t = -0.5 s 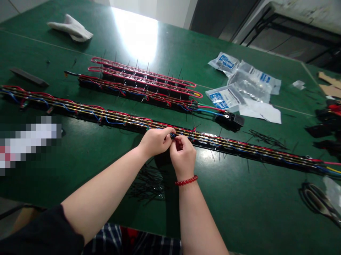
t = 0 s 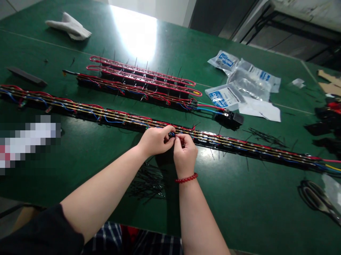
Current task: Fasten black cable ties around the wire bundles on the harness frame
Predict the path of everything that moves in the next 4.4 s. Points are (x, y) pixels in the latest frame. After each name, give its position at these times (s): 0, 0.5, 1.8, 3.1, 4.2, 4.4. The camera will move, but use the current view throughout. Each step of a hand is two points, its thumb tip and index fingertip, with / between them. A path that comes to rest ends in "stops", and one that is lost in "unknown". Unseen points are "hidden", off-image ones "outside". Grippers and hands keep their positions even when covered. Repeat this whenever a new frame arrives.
right hand: (177, 138)/(174, 138) (176, 138)/(174, 142) (175, 141)/(174, 147) (171, 138)/(170, 138) (170, 137)/(169, 141) (170, 138)/(169, 142)

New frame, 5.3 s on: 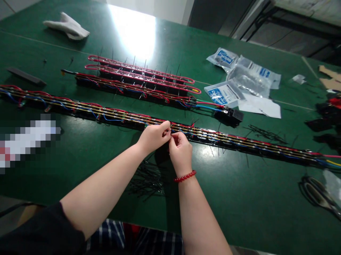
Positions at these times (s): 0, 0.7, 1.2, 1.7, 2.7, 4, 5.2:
long black harness frame with colored wires: (170, 128) (170, 128) (170, 128) (171, 129) (179, 133) (189, 136) (185, 134)
black cable tie: (171, 134) (171, 134) (170, 132) (172, 133) (183, 134) hidden hidden
left hand: (168, 132)/(167, 133) (168, 132)/(169, 131) (141, 124)/(136, 109) (143, 125)/(136, 116) (151, 128)/(145, 120) (152, 132)/(146, 121) (151, 128)/(143, 120)
right hand: (170, 135)/(168, 139) (169, 134)/(170, 138) (169, 133)/(168, 139) (173, 134)/(173, 143) (187, 133)/(186, 140) (192, 135)/(193, 131) (184, 137)/(183, 130)

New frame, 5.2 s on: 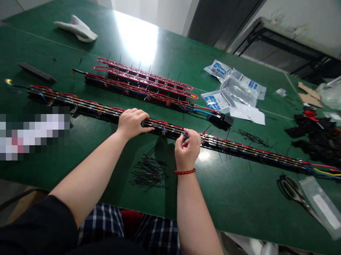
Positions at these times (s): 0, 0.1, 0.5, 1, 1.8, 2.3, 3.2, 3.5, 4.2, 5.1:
black cable tie: hidden hidden (149, 147) (151, 147) (166, 130) (171, 132) (170, 132) (172, 131) (170, 130) (170, 129)
left hand: (153, 127)/(147, 119) (153, 127)/(147, 119) (153, 128)/(147, 119) (153, 127)/(147, 119) (154, 128)/(148, 119) (154, 128)/(148, 119) (169, 135)/(169, 135) (168, 132)/(168, 134) (167, 127)/(168, 128) (164, 124)/(166, 126)
right hand: (184, 136)/(183, 130) (181, 137)/(180, 131) (155, 147)/(152, 145) (154, 148)/(151, 148) (171, 135)/(167, 131) (173, 132)/(174, 133) (175, 131)/(175, 132) stops

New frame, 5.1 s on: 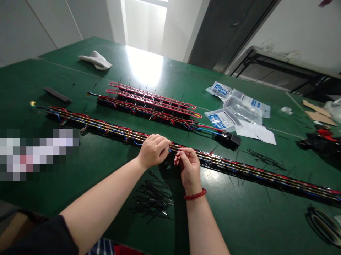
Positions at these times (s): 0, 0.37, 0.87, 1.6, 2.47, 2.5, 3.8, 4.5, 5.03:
black cable tie: (174, 150) (172, 151) (172, 152) (172, 152) (171, 154) (170, 155) (194, 184) (203, 185) (196, 179)
left hand: (168, 145)/(170, 146) (168, 147)/(171, 147) (167, 149)/(168, 151) (168, 148)/(169, 151) (165, 147)/(168, 147) (164, 148)/(168, 147) (123, 180)/(126, 160) (121, 183)/(124, 160) (119, 183)/(122, 160)
right hand: (180, 151)/(180, 151) (174, 153)/(175, 151) (173, 154)/(173, 151) (173, 154)/(173, 153) (172, 154)/(173, 154) (173, 154)/(173, 154) (200, 179)/(205, 182) (211, 186)/(212, 190) (209, 177)/(209, 179)

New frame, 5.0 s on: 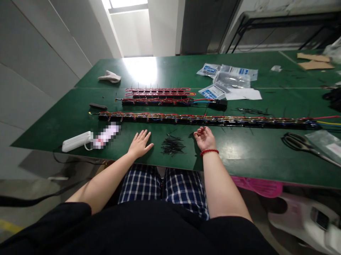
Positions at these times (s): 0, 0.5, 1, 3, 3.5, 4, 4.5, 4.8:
black cable tie: (198, 131) (198, 130) (190, 133) (163, 129) (161, 130) (167, 129) (172, 126) (174, 125)
left hand: (152, 144)/(150, 132) (151, 145)/(150, 134) (151, 145)/(150, 135) (160, 131)/(162, 130) (160, 131)/(162, 130) (165, 130)/(166, 129) (170, 128)/(173, 127) (170, 127)/(171, 126)
right hand: (205, 127)/(206, 128) (203, 126)/(204, 127) (192, 131)/(193, 132) unknown

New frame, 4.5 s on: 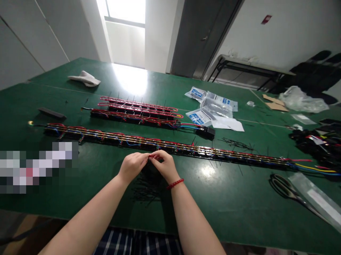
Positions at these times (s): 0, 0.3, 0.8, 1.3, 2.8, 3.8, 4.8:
black cable tie: (149, 156) (152, 155) (160, 150) stops
right hand: (149, 158)/(149, 156) (154, 155)/(154, 155) (164, 148)/(164, 148) (166, 146)/(166, 146) (165, 148)/(165, 147) (163, 148)/(162, 147) (163, 148)/(162, 147)

